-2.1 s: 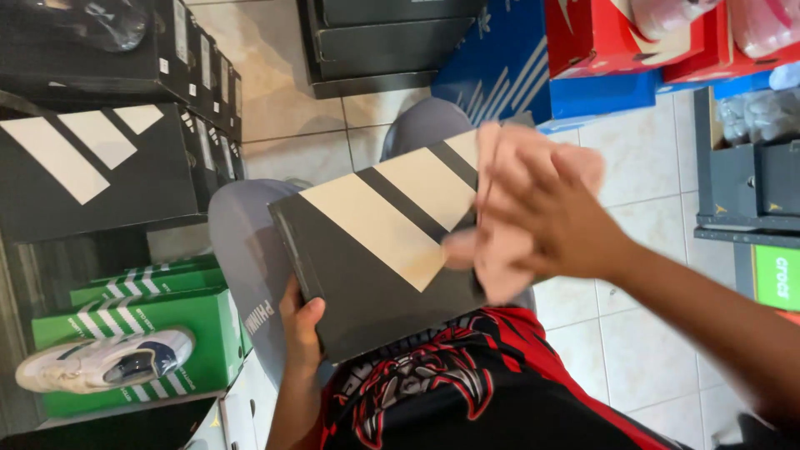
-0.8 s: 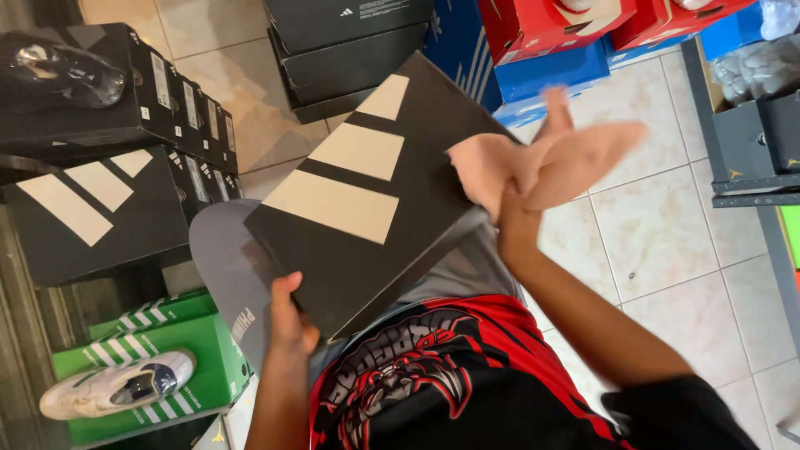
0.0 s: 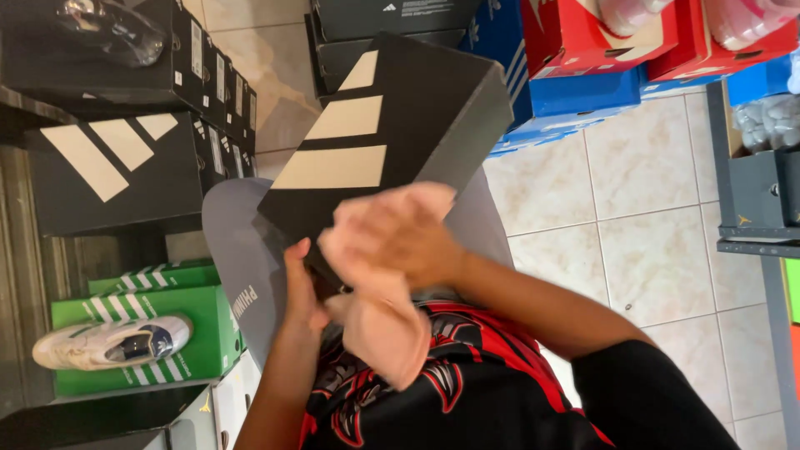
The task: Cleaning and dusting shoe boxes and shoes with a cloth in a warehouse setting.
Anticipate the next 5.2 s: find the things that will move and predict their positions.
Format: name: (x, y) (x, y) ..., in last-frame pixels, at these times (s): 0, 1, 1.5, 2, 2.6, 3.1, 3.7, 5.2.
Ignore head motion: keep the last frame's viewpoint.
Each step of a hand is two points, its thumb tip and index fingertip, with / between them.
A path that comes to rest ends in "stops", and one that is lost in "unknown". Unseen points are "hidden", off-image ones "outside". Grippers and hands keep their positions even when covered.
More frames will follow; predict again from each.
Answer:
pink cloth: (375, 281) (428, 242) (430, 246) (411, 214) (376, 215) (374, 244) (444, 175) (542, 147)
black shoe box with white stripes: (388, 156) (494, 248) (502, 249) (498, 247) (474, 242) (483, 243) (497, 240) (484, 216)
left hand: (306, 245)/(332, 233) (386, 247)/(357, 188) (437, 283)/(428, 220) (380, 209)/(375, 173) (410, 215)/(424, 188) (311, 198)/(297, 162) (407, 206)/(388, 163) (375, 198)/(359, 151)
right hand: (379, 261)/(352, 240) (417, 261)/(421, 194) (483, 178)/(491, 180) (466, 176)/(491, 182) (447, 165)/(461, 164) (412, 276)/(373, 239) (463, 182)/(495, 183) (566, 158)/(546, 128)

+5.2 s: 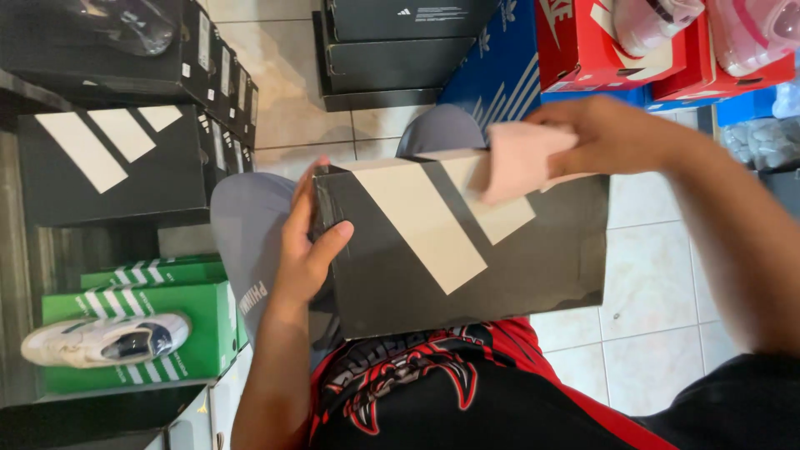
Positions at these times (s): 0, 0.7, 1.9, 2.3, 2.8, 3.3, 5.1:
pink cloth: (522, 159) (437, 276) (509, 280) (446, 395) (378, 293) (692, 217) (411, 118)
black shoe box with white stripes: (462, 238) (473, 263) (446, 243) (457, 254) (460, 258) (483, 208) (348, 106)
left hand: (345, 224)/(325, 168) (329, 407)/(329, 395) (305, 369)/(321, 308) (311, 396)/(327, 342) (318, 421)/(324, 420) (371, 325)/(330, 257) (287, 82)/(280, 84)
right hand: (548, 174)/(525, 136) (469, 313)/(477, 303) (520, 297)/(495, 272) (462, 421)/(447, 406) (403, 313)/(373, 291) (687, 57)/(599, 84) (400, 112)/(404, 108)

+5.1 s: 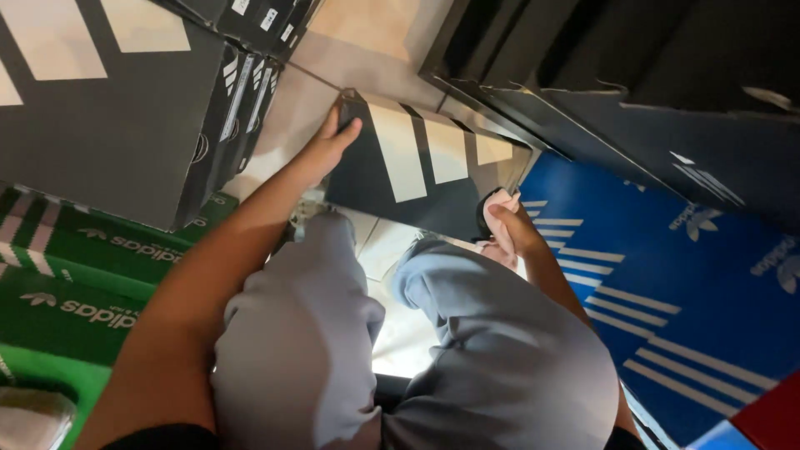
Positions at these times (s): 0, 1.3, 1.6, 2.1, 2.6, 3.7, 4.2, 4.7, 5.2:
pink cloth: (500, 225) (497, 228) (517, 245) (500, 221) (474, 218) (305, 290) (250, 317) (325, 410) outside
black shoe box with white stripes: (428, 166) (438, 163) (432, 167) (442, 152) (426, 155) outside stops
black shoe box with white stripes: (94, 106) (94, 106) (94, 106) (94, 106) (94, 106) (117, 148) (156, 209) (66, 264) (487, 403)
left hand: (364, 122)/(345, 99) (378, 163)/(368, 136) (355, 202)/(358, 169) (355, 154)/(350, 134) (352, 156)/(351, 132) outside outside unknown
right hand: (490, 210)/(496, 203) (489, 227)/(500, 218) (506, 234)/(511, 212) (489, 207)/(502, 201) (465, 206)/(477, 204) (253, 276)/(279, 226) (187, 282)/(233, 272) (211, 385)/(258, 340) outside

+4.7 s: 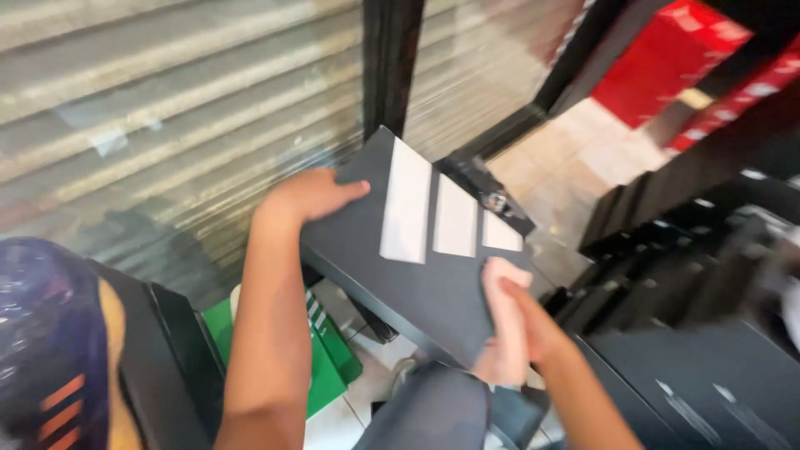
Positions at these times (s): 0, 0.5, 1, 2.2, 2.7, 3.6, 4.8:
pink cloth: (506, 323) outside outside outside outside outside (630, 428)
black shoe box with white stripes: (419, 244) (569, 435) outside outside outside outside outside
left hand: (375, 186)/(339, 188) (540, 428)/(502, 362) (541, 444)/(515, 377) (534, 432)/(538, 381) (514, 398)/(524, 348) (532, 428)/(534, 369) (549, 440)/(547, 373)
right hand: (498, 272)/(481, 292) outside outside outside outside outside/(637, 444) (608, 353)/(589, 376)

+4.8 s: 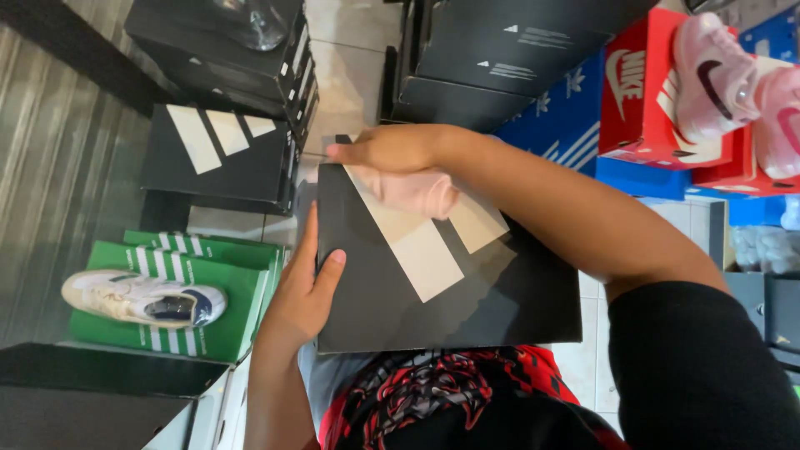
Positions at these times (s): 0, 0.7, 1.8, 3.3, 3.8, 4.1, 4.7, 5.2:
pink cloth: (412, 191) (398, 182) (598, 187) (352, 252) (348, 291) (358, 195) (460, 160) (508, 185)
black shoe box with white stripes: (448, 256) (442, 259) (433, 245) (425, 244) (450, 256) (440, 252) (418, 236) (419, 246)
left hand: (336, 252)/(314, 202) (332, 251)/(319, 200) (314, 241)/(297, 198) (311, 246)/(308, 203) (223, 233)/(263, 186) (210, 243)/(256, 190) (309, 234)/(283, 182) (321, 234)/(285, 192)
right hand: (337, 146)/(368, 175) (328, 175)/(339, 189) (496, 157)/(488, 173) (364, 321)/(326, 260) (385, 355)/(335, 317) (378, 228)/(360, 197) (441, 212)/(434, 147) (486, 228)/(499, 163)

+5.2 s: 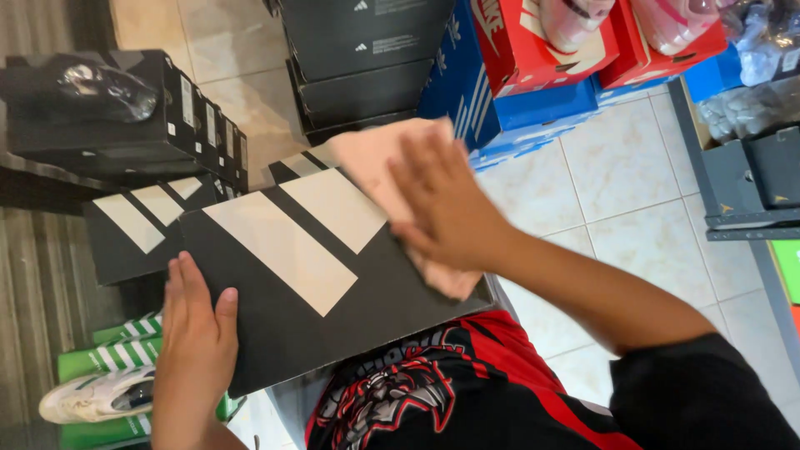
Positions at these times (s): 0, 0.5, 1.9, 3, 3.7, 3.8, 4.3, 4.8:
pink cloth: (400, 188) (458, 266) (473, 296) (314, 210) (315, 210) (288, 120) (309, 150) (299, 219)
black shoe box with white stripes: (340, 269) (346, 276) (322, 265) (224, 238) (213, 237) (211, 235) (216, 238) (209, 247)
left hand: (226, 287)/(185, 255) (258, 242)/(238, 213) (203, 219)/(196, 224) (149, 268)/(126, 278) (134, 277)/(111, 277) (133, 277)/(108, 280) (139, 281)/(117, 283) (134, 287)/(113, 289)
right hand: (394, 234)/(384, 170) (454, 277)/(454, 217) (453, 297)/(445, 266) (294, 241)/(302, 178) (321, 250)/(308, 177) (285, 129)/(275, 106) (297, 171)/(284, 150) (284, 237)/(282, 174)

